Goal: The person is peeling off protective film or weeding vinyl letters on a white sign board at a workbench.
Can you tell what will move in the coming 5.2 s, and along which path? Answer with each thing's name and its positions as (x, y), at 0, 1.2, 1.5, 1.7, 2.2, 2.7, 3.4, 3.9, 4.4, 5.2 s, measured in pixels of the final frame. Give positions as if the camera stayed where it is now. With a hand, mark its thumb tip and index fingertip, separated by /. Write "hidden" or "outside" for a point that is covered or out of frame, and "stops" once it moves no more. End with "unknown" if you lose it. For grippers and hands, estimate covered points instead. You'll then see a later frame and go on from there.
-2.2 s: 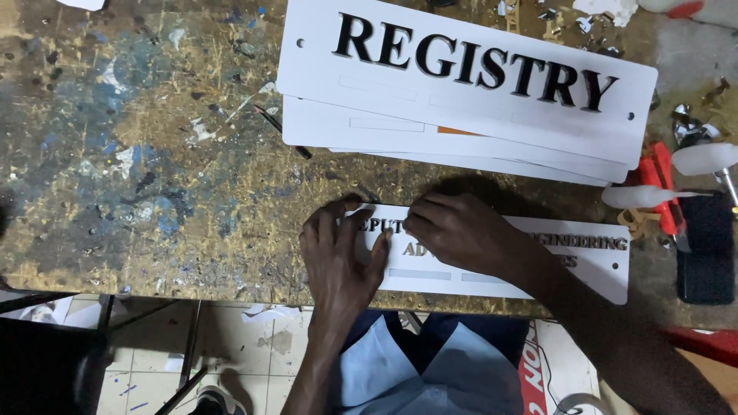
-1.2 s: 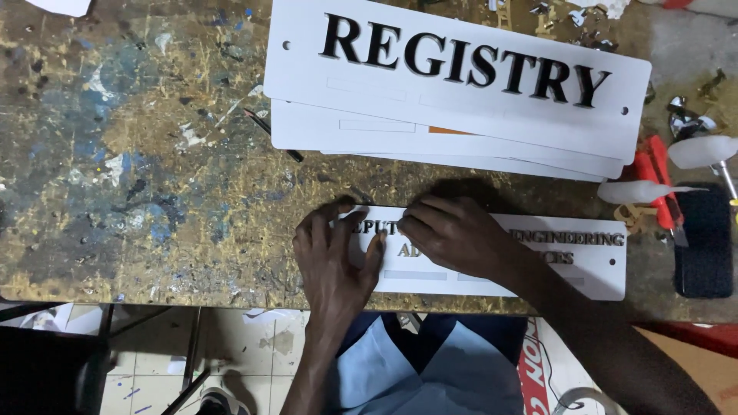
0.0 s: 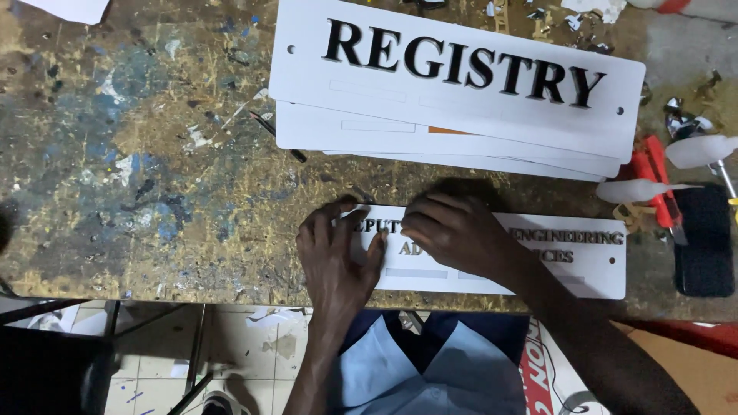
right hand: (400, 231)/(406, 226) (413, 224)/(412, 222) (413, 195)/(410, 197) (420, 180)/(411, 182) (422, 181)/(413, 184) (423, 223)/(424, 225) (434, 235)/(422, 231) (444, 239)/(425, 231) (430, 229)/(423, 228) (420, 225)/(422, 225)

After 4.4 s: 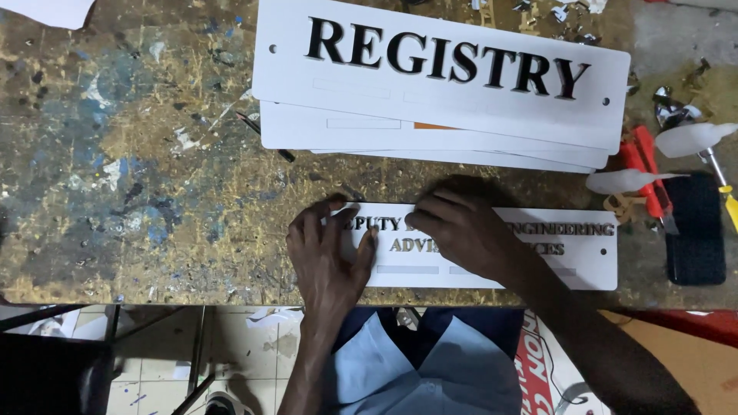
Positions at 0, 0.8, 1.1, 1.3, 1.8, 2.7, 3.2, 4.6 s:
right hand: (421, 226)/(414, 225) (409, 223)/(412, 223) (411, 229)/(414, 229) (412, 227)/(412, 224) (411, 224)/(413, 224) (412, 194)/(411, 192) (418, 186)/(410, 189) (415, 222)/(420, 220)

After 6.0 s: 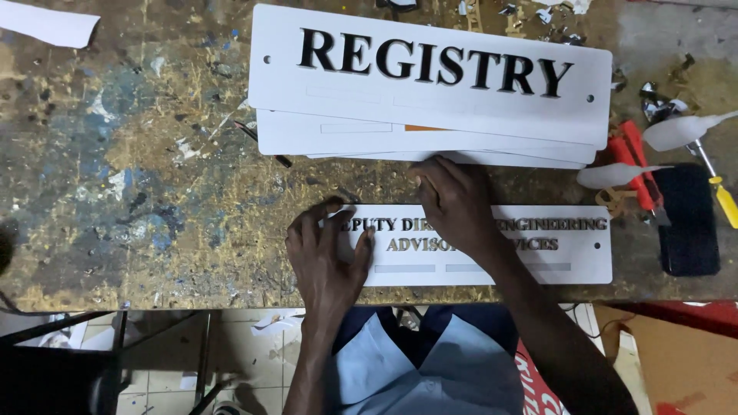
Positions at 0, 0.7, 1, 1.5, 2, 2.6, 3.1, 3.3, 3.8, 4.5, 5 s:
white Deputy Director sign board: (464, 244) (478, 245) (481, 244) (471, 242) (470, 243) (468, 247) (467, 247) (468, 248) (473, 249) (472, 249) (485, 246)
left hand: (371, 229)/(354, 211) (276, 231)/(269, 208) (384, 266)/(377, 248) (404, 254)/(394, 230) (404, 253)/(394, 232) (399, 256)/(391, 233) (398, 255)/(391, 232) (398, 256)/(393, 234) (398, 255)/(392, 234) (396, 255)/(391, 235) (405, 253)/(399, 230)
right hand: (423, 178)/(409, 174) (537, 188)/(527, 176) (438, 231)/(430, 225) (437, 220)/(425, 225) (435, 227)/(418, 225) (431, 225)/(421, 221) (442, 226)/(416, 220) (437, 229)/(421, 223) (418, 219)/(417, 213) (433, 222)/(421, 221) (436, 223)/(424, 222)

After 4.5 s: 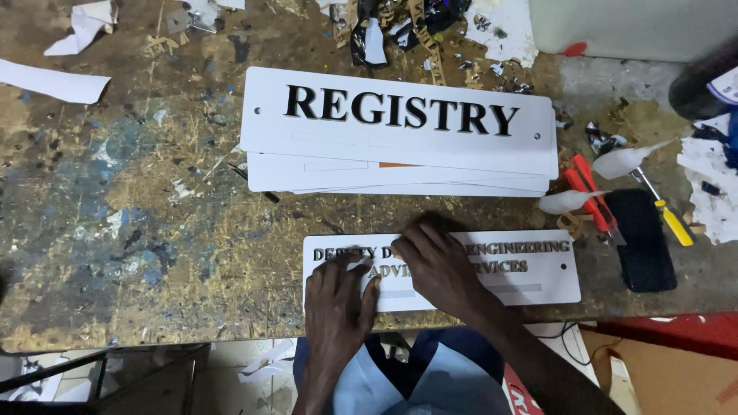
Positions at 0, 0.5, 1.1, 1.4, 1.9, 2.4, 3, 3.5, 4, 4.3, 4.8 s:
white Deputy Director sign board: (443, 271) (455, 268) (460, 268) (461, 269) (457, 269) (457, 272) (448, 266) (444, 264) stops
right hand: (410, 250)/(399, 249) (412, 250)/(401, 250) (415, 255)/(399, 253) (416, 252)/(400, 253) (417, 249)/(402, 252) (424, 256)/(402, 256) (400, 248)/(400, 251) (418, 256)/(399, 247) (424, 249)/(409, 247) (399, 215)/(397, 220) (406, 231)/(402, 231)

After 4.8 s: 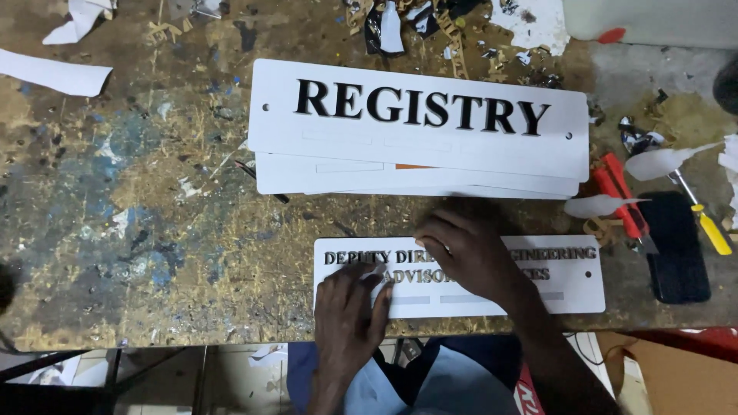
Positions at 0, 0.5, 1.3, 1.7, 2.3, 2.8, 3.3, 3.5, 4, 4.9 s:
right hand: (420, 239)/(415, 239) (439, 256)/(417, 255) (437, 260)/(417, 254) (442, 257)/(419, 256) (435, 259)/(424, 256) (424, 265)/(419, 259) (418, 257)/(419, 259) (441, 264)/(423, 260) (450, 250)/(431, 244) (432, 236)/(415, 230)

